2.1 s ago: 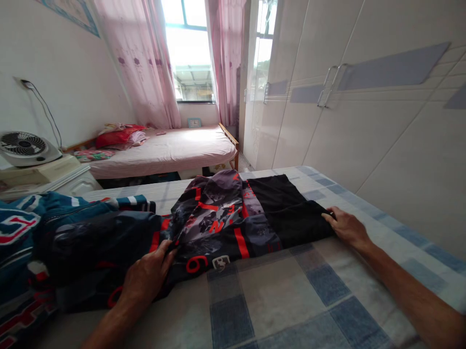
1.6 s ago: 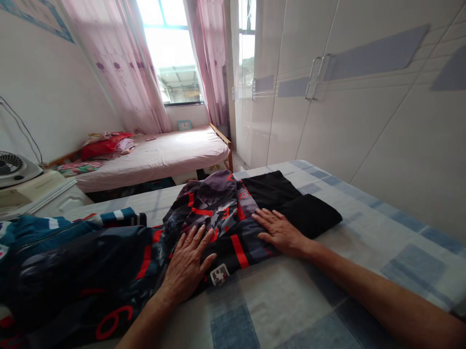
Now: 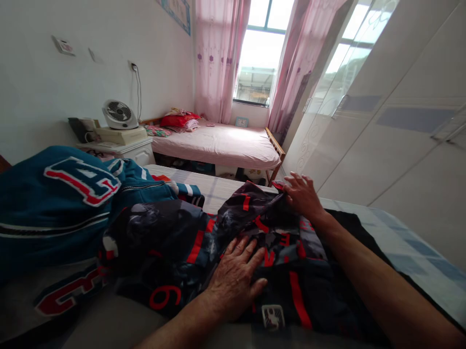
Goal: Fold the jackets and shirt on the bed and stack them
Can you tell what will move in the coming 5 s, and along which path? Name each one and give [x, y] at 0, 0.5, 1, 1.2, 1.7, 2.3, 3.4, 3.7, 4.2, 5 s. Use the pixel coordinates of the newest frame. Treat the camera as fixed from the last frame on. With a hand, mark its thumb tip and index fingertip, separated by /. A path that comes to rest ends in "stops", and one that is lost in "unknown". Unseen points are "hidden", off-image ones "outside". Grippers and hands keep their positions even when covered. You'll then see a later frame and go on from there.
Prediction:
black jacket with red print: [251, 247] [264, 256] [268, 252] [268, 251] [271, 261] [266, 258] [260, 252] [268, 254] [270, 265] [256, 265]
left hand: [267, 282]/[267, 250] [260, 269]/[266, 255] [258, 270]/[265, 267] [257, 271]/[268, 265] [258, 291]/[268, 286] [275, 289]/[286, 264] [254, 193]/[245, 195] [258, 184]/[254, 183] [255, 242]/[249, 244] [244, 244]/[244, 247]
right hand: [290, 195]/[282, 190] [368, 287]/[359, 278] [356, 257]/[350, 248] [418, 280]/[413, 272] [430, 304]/[434, 288] [331, 280]/[327, 256] [337, 216]/[327, 211] [357, 216]/[350, 212] [391, 258]/[377, 251] [280, 207]/[286, 217]

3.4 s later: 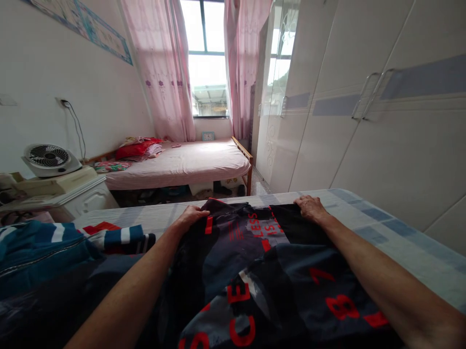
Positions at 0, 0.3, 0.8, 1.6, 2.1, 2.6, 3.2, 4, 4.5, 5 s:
black jacket with red print: [237, 276] [242, 279] [241, 296] [226, 302] [228, 307] [227, 309] [224, 305] [239, 315] [237, 304] [226, 288]
left hand: [215, 211]/[207, 216] [209, 203]/[209, 202] [211, 279]/[208, 282] [205, 282]/[207, 285] [203, 285]/[208, 284] [201, 284]/[207, 283] [202, 280]/[210, 266] [215, 288]/[219, 268] [196, 258]/[204, 248] [185, 242]/[186, 244]
right hand: [303, 208]/[294, 205] [317, 204]/[311, 201] [353, 238]/[342, 234] [243, 219]/[252, 228] [245, 216]/[240, 211] [257, 215]/[266, 190] unknown

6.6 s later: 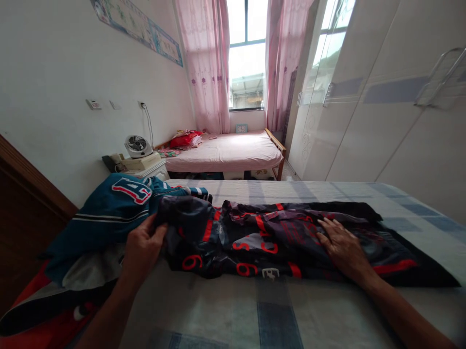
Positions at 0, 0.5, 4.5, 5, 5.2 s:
black jacket with red print: [266, 238] [305, 242] [285, 235] [348, 252] [333, 251]
left hand: [168, 221]/[166, 212] [247, 238]/[252, 228] unknown
right hand: [319, 233]/[318, 222] [319, 234]/[317, 223] [335, 224]/[324, 213] outside [387, 255]/[383, 236]

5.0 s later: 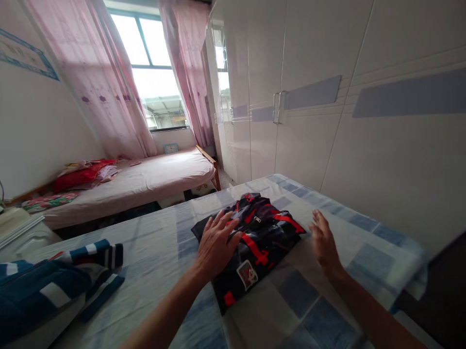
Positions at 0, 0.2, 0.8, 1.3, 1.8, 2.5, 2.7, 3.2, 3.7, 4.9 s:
black jacket with red print: [251, 242] [249, 245] [248, 244] [258, 265] [256, 265] [253, 264] [252, 262] [256, 259] [256, 256] [249, 259]
left hand: [242, 233]/[244, 223] [233, 245]/[233, 231] [208, 223]/[206, 225] [201, 296]/[201, 293] [213, 231]/[214, 231] [224, 287]/[229, 257] [223, 281]/[223, 255] [207, 261]/[200, 246] [217, 300]/[217, 270] [213, 305]/[225, 278]
right hand: [308, 222]/[311, 209] [276, 230]/[273, 216] [286, 243]/[283, 242] [279, 225]/[275, 221] [240, 219]/[235, 206] [270, 231]/[263, 211] [262, 234]/[256, 216] [278, 220]/[283, 211] [277, 215]/[278, 204] [257, 315]/[255, 304]

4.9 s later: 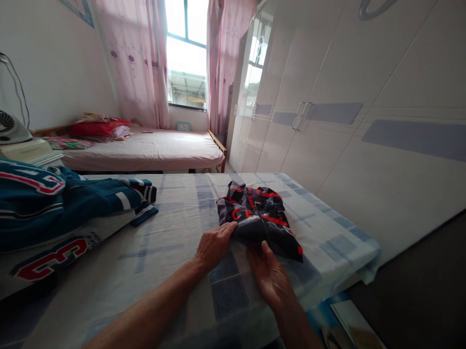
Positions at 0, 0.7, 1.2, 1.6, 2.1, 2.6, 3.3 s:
black jacket with red print: [256, 218] [276, 189] [305, 151] [305, 174] [305, 203] stops
left hand: [229, 236]/[238, 224] [226, 241]/[227, 224] [225, 243]/[227, 229] [225, 242]/[227, 229] [227, 242]/[227, 229] [228, 243]/[229, 230] [146, 226]/[154, 221]
right hand: [262, 241]/[260, 238] [286, 187]/[287, 185] [317, 151]/[315, 146] unknown

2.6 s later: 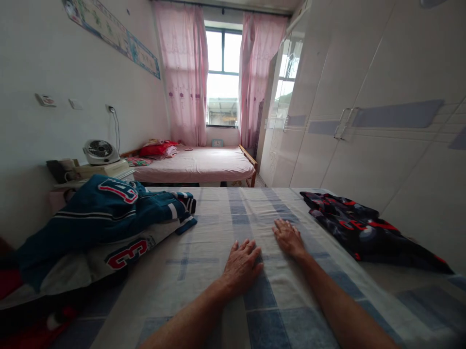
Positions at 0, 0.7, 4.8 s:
left hand: [263, 266]/[263, 250] [188, 235]/[194, 231] unknown

